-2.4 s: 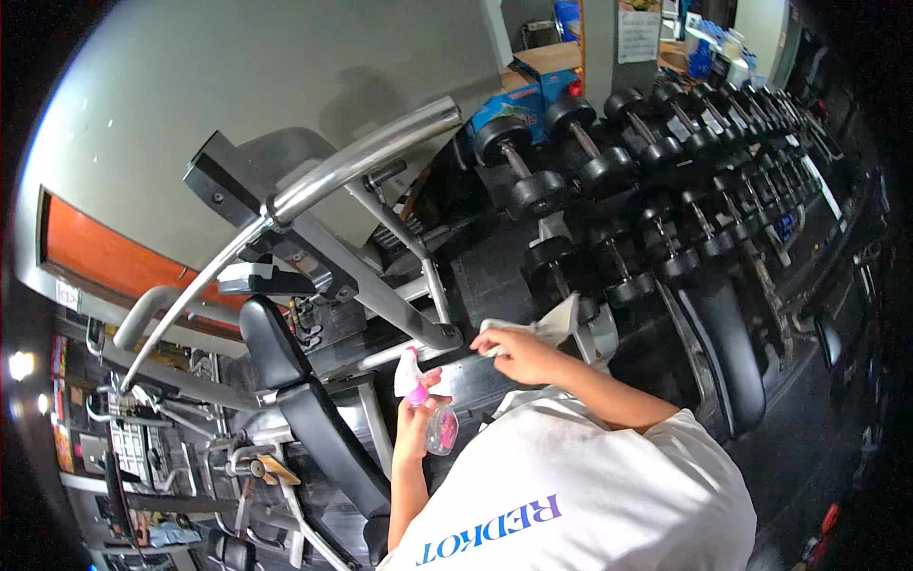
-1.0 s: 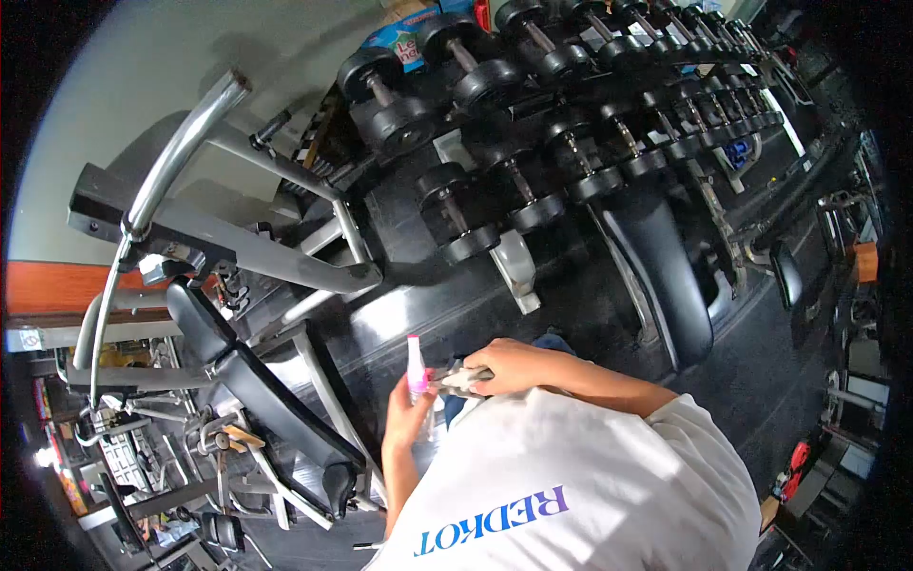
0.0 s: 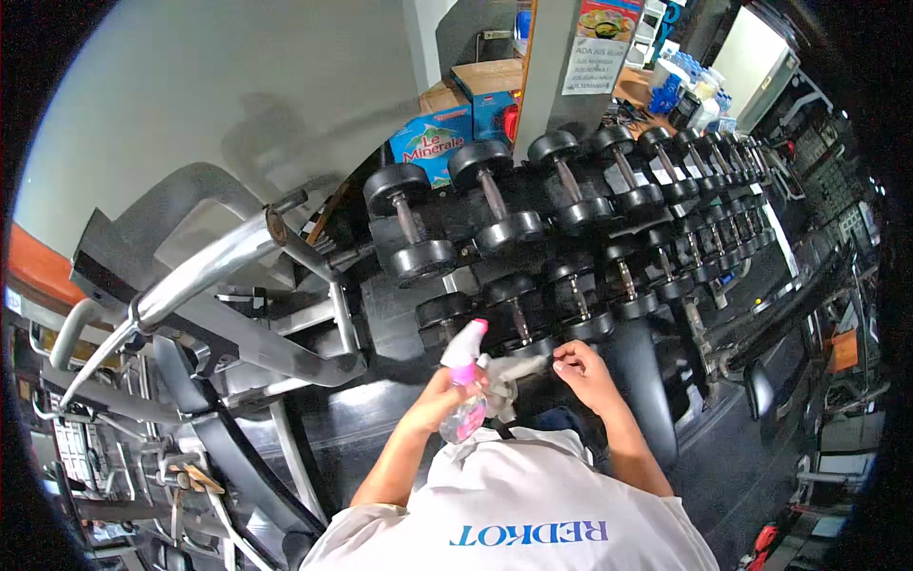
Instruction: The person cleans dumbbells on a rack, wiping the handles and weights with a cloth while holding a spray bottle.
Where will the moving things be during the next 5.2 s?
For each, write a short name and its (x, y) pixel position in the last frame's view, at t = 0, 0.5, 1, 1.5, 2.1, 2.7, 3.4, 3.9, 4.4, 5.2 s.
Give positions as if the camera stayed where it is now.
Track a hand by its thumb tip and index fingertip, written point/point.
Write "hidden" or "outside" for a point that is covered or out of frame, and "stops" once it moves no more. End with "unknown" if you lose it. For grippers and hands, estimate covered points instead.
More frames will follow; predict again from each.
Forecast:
clear spray bottle with pink nozzle: (464, 388) (496, 330) (469, 279) (434, 240) (415, 301) (400, 321) (399, 294) (406, 283) stops
off-white cleaning cloth: (506, 380) (521, 315) (563, 259) (573, 263) (542, 303) (487, 322) (426, 141) (380, 173) (399, 170) (364, 175)
left hand: (478, 385)/(484, 375) (499, 326)/(506, 318) (433, 252)/(449, 256) (396, 201)/(413, 203) (405, 267)/(409, 267) (406, 297)/(403, 292) (412, 285)/(391, 261) (416, 289)/(393, 261) stops
right hand: (553, 367)/(553, 352) (523, 301)/(498, 314) (561, 236)/(550, 242) (571, 242)/(559, 244) (538, 295)/(527, 292) (482, 323)/(474, 312) (424, 140)/(421, 132) (372, 161)/(392, 165) (399, 168)/(399, 162) (369, 197)/(359, 185)

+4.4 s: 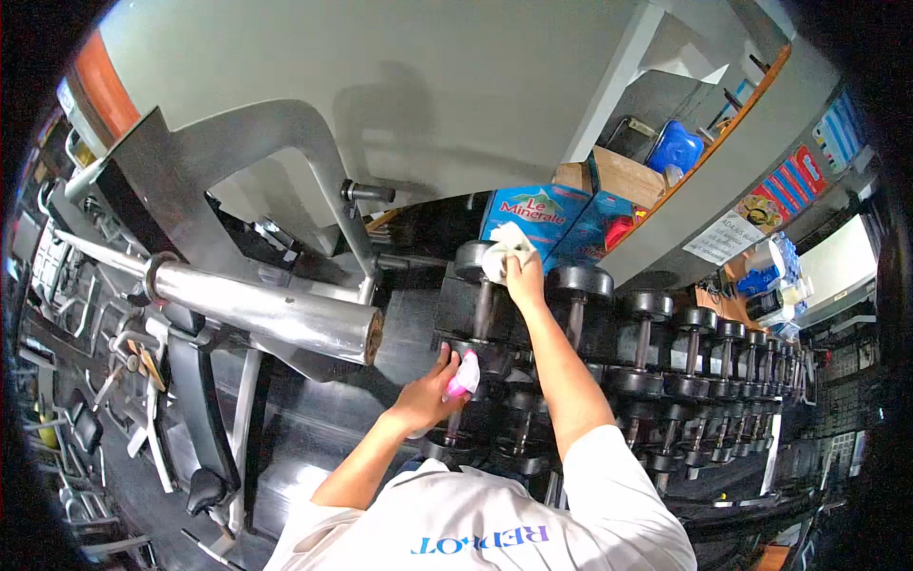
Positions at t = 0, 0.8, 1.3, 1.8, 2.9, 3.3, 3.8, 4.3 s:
clear spray bottle with pink nozzle: (459, 381) (462, 379) (463, 381) (462, 382) (451, 385) (483, 410) (523, 465) (587, 521)
off-white cleaning cloth: (506, 251) (472, 239) (483, 238) (481, 241) (533, 318) (534, 379) (601, 451) (640, 491)
left hand: (464, 397)/(454, 352) (463, 399)/(454, 351) (462, 396)/(455, 351) (463, 397)/(458, 352) (463, 397)/(458, 351) (506, 411)/(506, 373) (544, 472)/(558, 431) (611, 521)/(620, 480)
right hand: (508, 251)/(511, 242) (464, 266)/(461, 246) (439, 267)/(443, 266) (481, 258)/(494, 231) (532, 325)/(540, 307) (533, 393)/(548, 358) (630, 446)/(630, 428) (656, 485)/(656, 461)

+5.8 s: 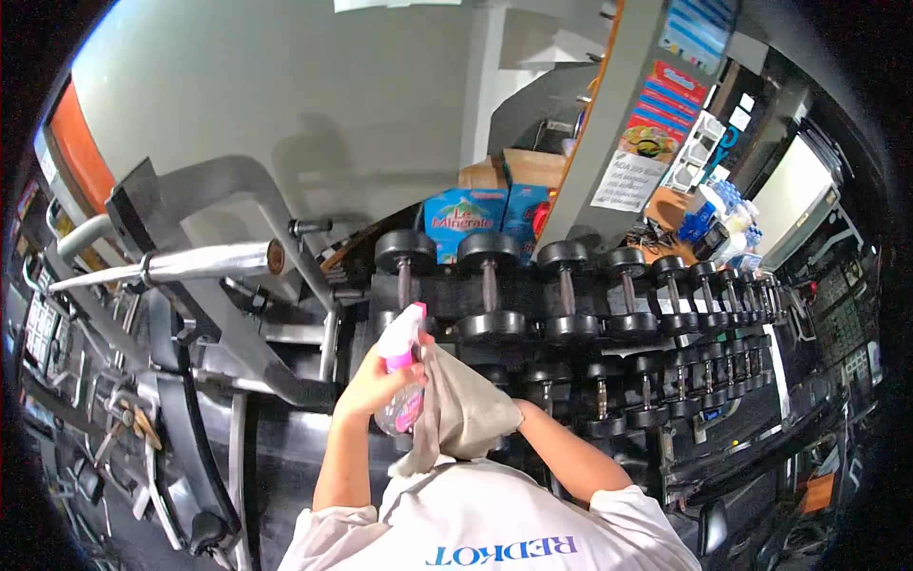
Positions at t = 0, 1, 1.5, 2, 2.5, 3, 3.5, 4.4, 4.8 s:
clear spray bottle with pink nozzle: (401, 374) (340, 371) (332, 367) (341, 364) (324, 370) (340, 363) (363, 348) (367, 344) (372, 343)
off-white cleaning cloth: (456, 408) (380, 317) (373, 325) (407, 321) (392, 317) (416, 321) (412, 293) (422, 312) (415, 312)
left hand: (421, 365)/(426, 332) (349, 351)/(349, 346) (342, 348)/(342, 343) (352, 348)/(351, 344) (334, 351)/(334, 348) (351, 345)/(351, 340) (378, 341)/(376, 330) (378, 345)/(366, 316) (376, 351)/(370, 320)
right hand: (436, 420)/(417, 398) (373, 324)/(379, 309) (364, 319)/(369, 296) (367, 334)/(376, 323) (360, 308)/(362, 303) (443, 286)/(433, 293) (406, 298)/(414, 305) (418, 294)/(422, 304) (421, 309)/(417, 312)

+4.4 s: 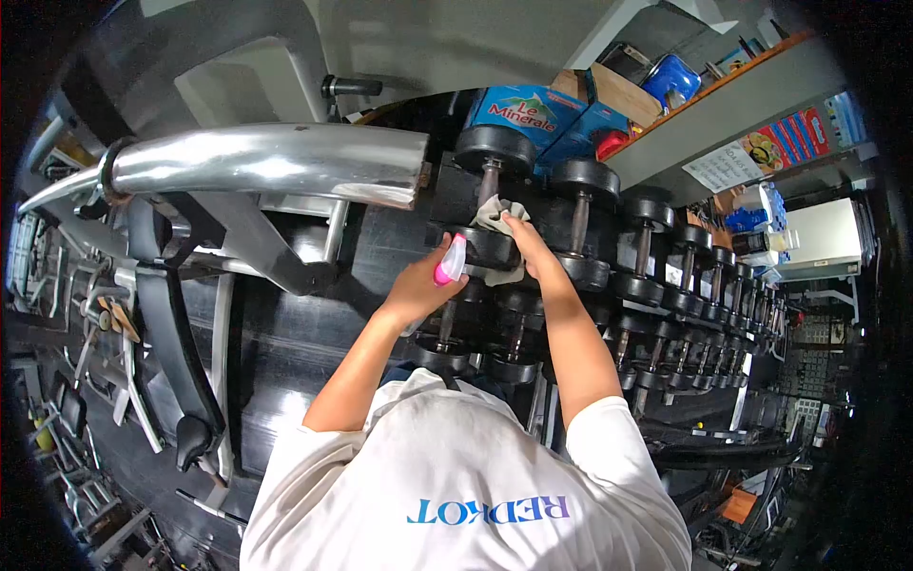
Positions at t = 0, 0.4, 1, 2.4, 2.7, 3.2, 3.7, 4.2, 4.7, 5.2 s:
clear spray bottle with pink nozzle: (447, 271) (450, 269) (449, 270) (455, 269) (455, 272) (438, 265) (470, 341) (517, 358) (562, 355) (612, 340)
off-white cleaning cloth: (499, 228) (515, 243) (489, 230) (510, 233) (507, 239) (530, 262) (509, 335) (552, 371) (576, 319) (591, 321)
left hand: (465, 278)/(446, 230) (457, 282)/(449, 236) (459, 284)/(450, 236) (455, 287)/(450, 257) (454, 285)/(448, 255) (453, 282)/(449, 250) (494, 343)/(496, 323) (537, 369)/(539, 352) (584, 337)/(568, 318) (583, 350)/(583, 313)
right hand: (504, 209)/(498, 217) (527, 243)/(515, 242) (503, 204)/(501, 216) (509, 179)/(505, 171) (506, 211)/(496, 203) (572, 250)/(544, 231) (523, 331)/(510, 304) (562, 355)/(554, 346) (566, 396)/(576, 352) (606, 356)/(609, 329)

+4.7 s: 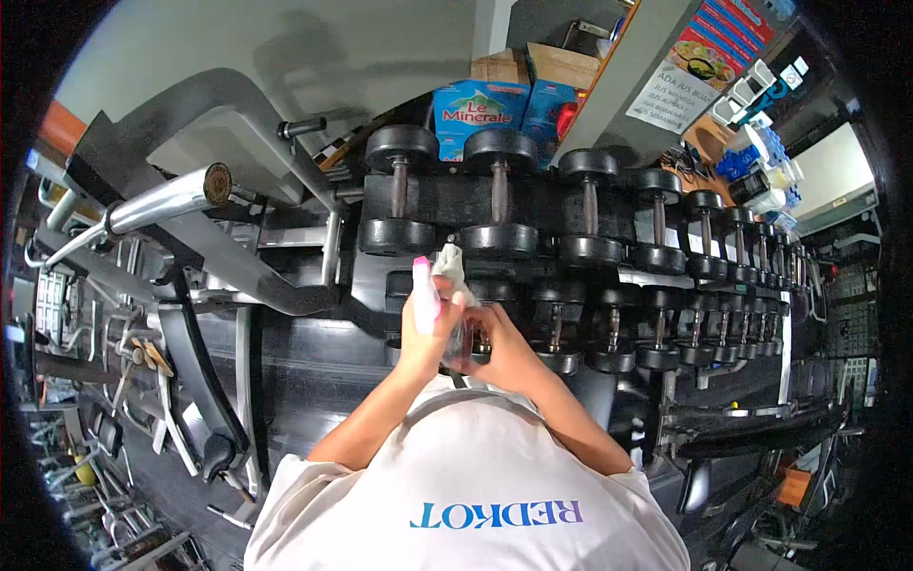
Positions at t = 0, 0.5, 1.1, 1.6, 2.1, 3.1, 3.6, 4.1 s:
clear spray bottle with pink nozzle: (441, 317) (511, 298) (511, 305) (498, 305) (493, 296) (541, 318) (516, 343) (491, 409)
off-white cleaning cloth: (451, 278) (472, 278) (370, 220) (370, 241) (381, 182) (380, 310) (357, 344) (410, 346)
left hand: (458, 294)/(445, 279) (469, 311)/(460, 272) (392, 209)/(390, 208) (363, 200)/(372, 196) (386, 182)/(388, 175) (343, 294)/(370, 286) (328, 358)/(346, 339) (444, 377)/(446, 343)
right hand: (458, 363)/(465, 315) (506, 317)/(507, 287) (508, 311)/(507, 292) (493, 314)/(491, 288) (488, 304)/(487, 286) (534, 328)/(537, 291) (512, 348)/(512, 340) (476, 422)/(463, 400)

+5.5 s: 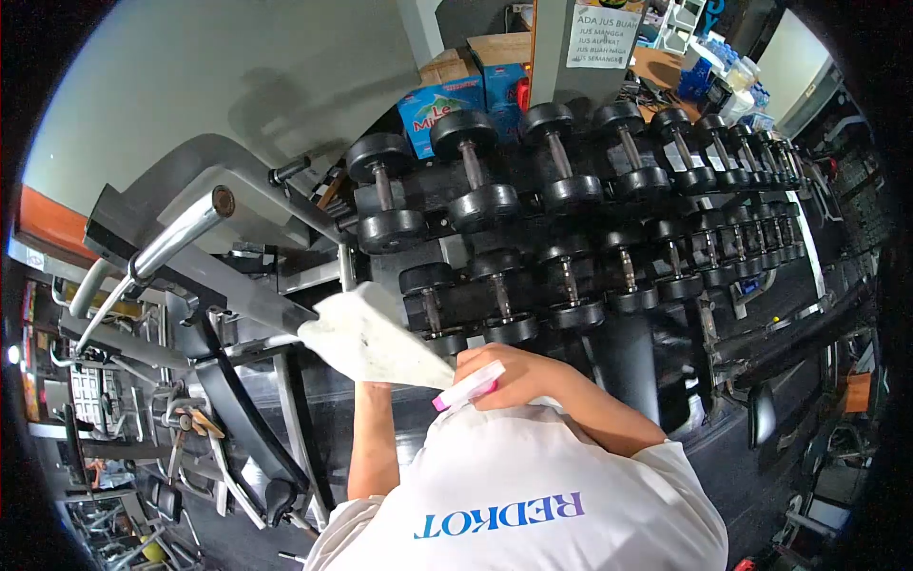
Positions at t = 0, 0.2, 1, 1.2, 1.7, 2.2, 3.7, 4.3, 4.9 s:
clear spray bottle with pink nozzle: (472, 388) (506, 357) (499, 338) (508, 328) (478, 316) (462, 338) (520, 376) (510, 382) (498, 384)
off-white cleaning cloth: (371, 340) (403, 319) (390, 347) (349, 371) (384, 406) (361, 412) (410, 335) (443, 270) (423, 273)
left hand: (356, 318)/(371, 304) (363, 309)/(376, 283) (344, 341)/(343, 313) (334, 338)/(339, 314) (370, 395)/(365, 374) (371, 403)/(367, 381) (395, 315)/(396, 316) (445, 257)/(438, 256) (399, 265)/(409, 268)
right hand: (477, 402)/(463, 390) (500, 371)/(478, 359) (474, 338)/(480, 335) (478, 320)/(488, 321) (451, 287)/(457, 290) (437, 314)/(444, 317) (506, 373)/(517, 378) (499, 379)/(503, 382) (488, 382)/(490, 382)

